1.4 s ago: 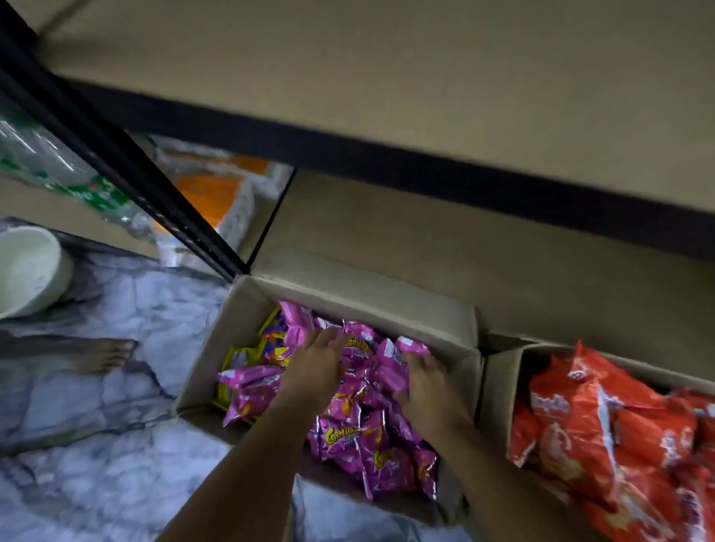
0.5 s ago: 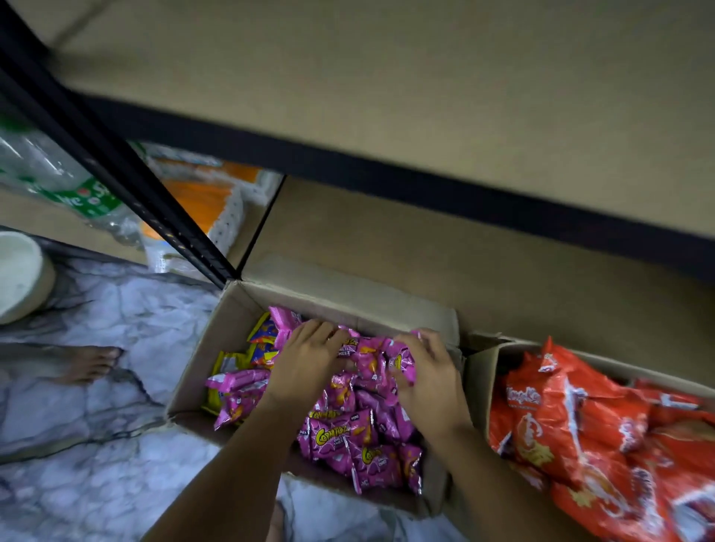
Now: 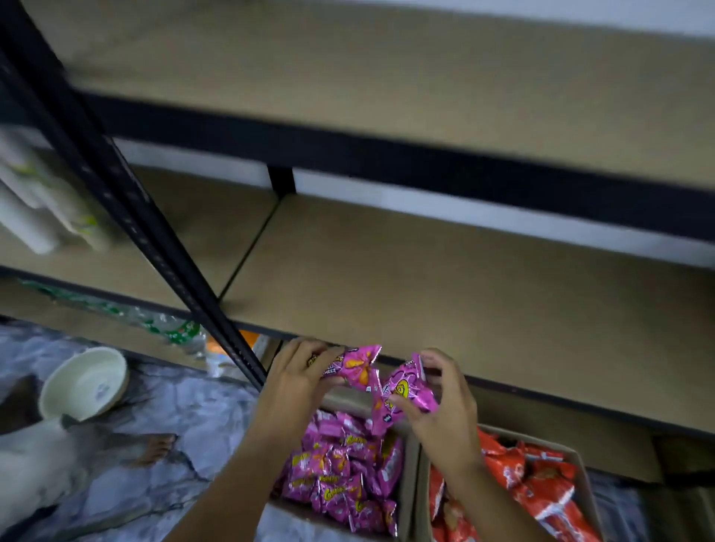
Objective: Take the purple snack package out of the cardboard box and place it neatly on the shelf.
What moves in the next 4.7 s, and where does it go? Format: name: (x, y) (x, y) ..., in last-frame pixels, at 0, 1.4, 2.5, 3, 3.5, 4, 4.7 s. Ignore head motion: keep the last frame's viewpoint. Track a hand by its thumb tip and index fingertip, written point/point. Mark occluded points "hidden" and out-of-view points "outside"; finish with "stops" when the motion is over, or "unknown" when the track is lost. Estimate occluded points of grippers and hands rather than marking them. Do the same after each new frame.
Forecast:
purple snack packet: (344, 363) (339, 65) outside outside outside stops
purple snack packet: (404, 391) (494, 65) (390, 1) outside outside outside outside
left hand: (339, 377)/(337, 351) (328, 79)/(339, 18) (297, 19)/outside outside (290, 10)/outside (269, 64)/(271, 49) (297, 404)/(301, 390)
right hand: (388, 403)/(414, 356) (450, 96)/(446, 29) (387, 32)/outside (368, 24)/outside (360, 26)/outside (352, 94)/(367, 78) (359, 415)/(363, 407)

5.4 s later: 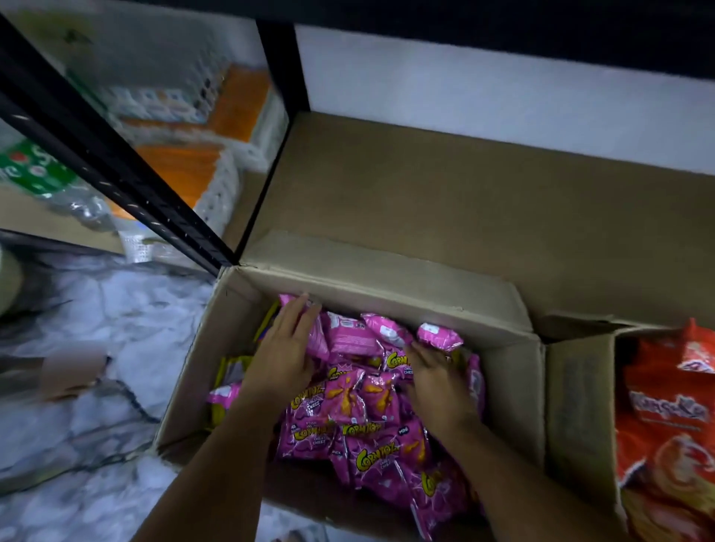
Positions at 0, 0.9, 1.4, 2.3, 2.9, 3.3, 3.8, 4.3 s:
purple snack packet: (306, 331) (314, 234) hidden hidden hidden hidden hidden hidden
purple snack packet: (407, 364) (515, 318) hidden hidden hidden hidden hidden hidden
left hand: (300, 366)/(310, 307) (274, 154)/outside unknown
right hand: (408, 378)/(406, 335) (570, 453)/(562, 316) unknown

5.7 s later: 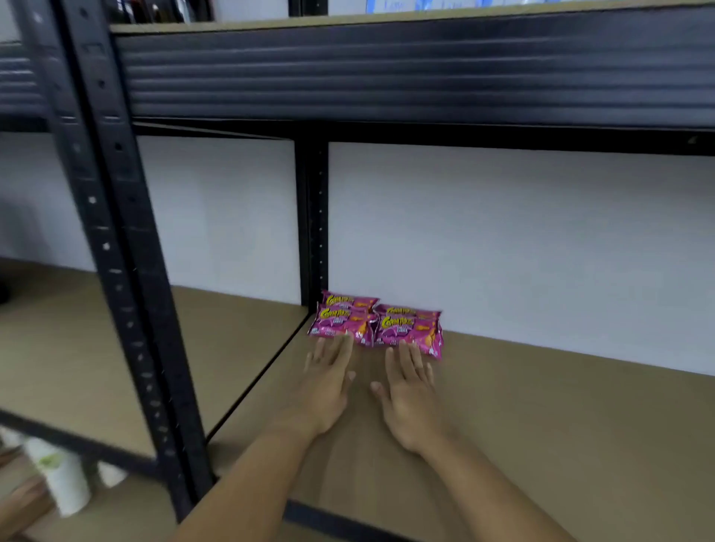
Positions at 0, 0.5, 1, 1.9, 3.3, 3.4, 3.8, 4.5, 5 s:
purple snack packet: hidden hidden hidden outside outside outside (369, 426) (341, 342) (341, 339)
purple snack packet: hidden hidden hidden outside outside outside (476, 458) (404, 351) (405, 348)
left hand: (350, 370)/(347, 330) outside outside outside outside outside/(374, 534) (338, 461)/(345, 411) (308, 362)/(331, 329) (310, 354)/(330, 313)
right hand: (375, 378)/(391, 343) outside outside outside outside outside (484, 461)/(483, 416) (411, 364)/(415, 342) (410, 365)/(419, 340)

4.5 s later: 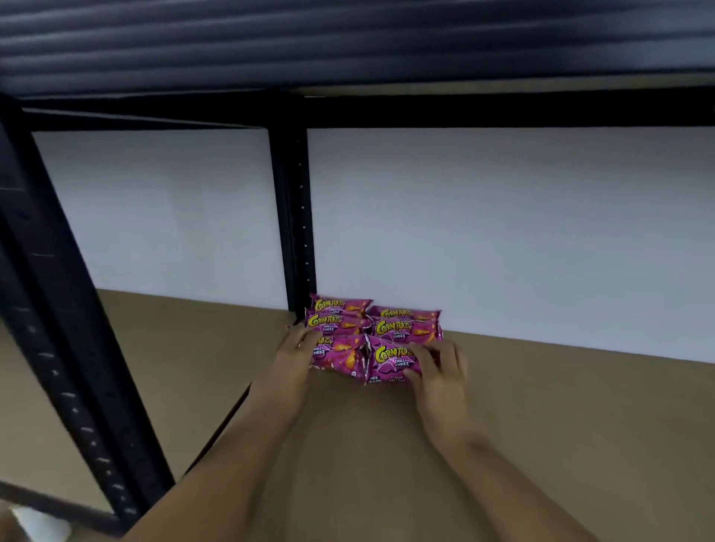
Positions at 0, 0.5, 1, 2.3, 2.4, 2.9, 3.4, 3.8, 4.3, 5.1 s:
left hand: (298, 377)/(321, 338) (299, 367)/(319, 320) (345, 376)/(340, 335) outside outside outside outside outside outside outside
right hand: (411, 373)/(415, 349) (410, 373)/(418, 345) (381, 382)/(395, 348) outside outside outside outside outside outside outside

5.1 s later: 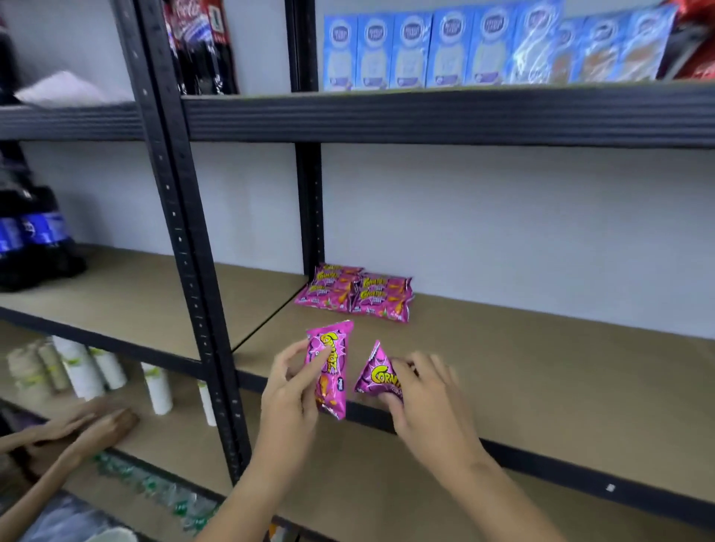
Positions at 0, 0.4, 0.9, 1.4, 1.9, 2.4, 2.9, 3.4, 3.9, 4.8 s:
purple snack packet: (328, 367) (316, 312) (328, 303) (330, 316) (331, 309) (329, 308) (325, 301) stops
purple snack packet: (387, 377) (380, 328) (378, 315) (380, 315) (382, 314) stops
left hand: (314, 384)/(333, 350) (313, 320)/(317, 289) (322, 296)/(317, 293) (315, 315)/(335, 294) (330, 314)/(331, 282) (332, 310)/(329, 282) (329, 345)/(332, 321) (328, 522)/(331, 511) outside outside
right hand: (384, 398)/(393, 375) (377, 351)/(381, 319) (380, 331)/(372, 297) (373, 328)/(377, 292) (373, 329)/(372, 294) (373, 321)/(373, 292) (371, 358)/(373, 339) (370, 533)/(366, 515) outside outside

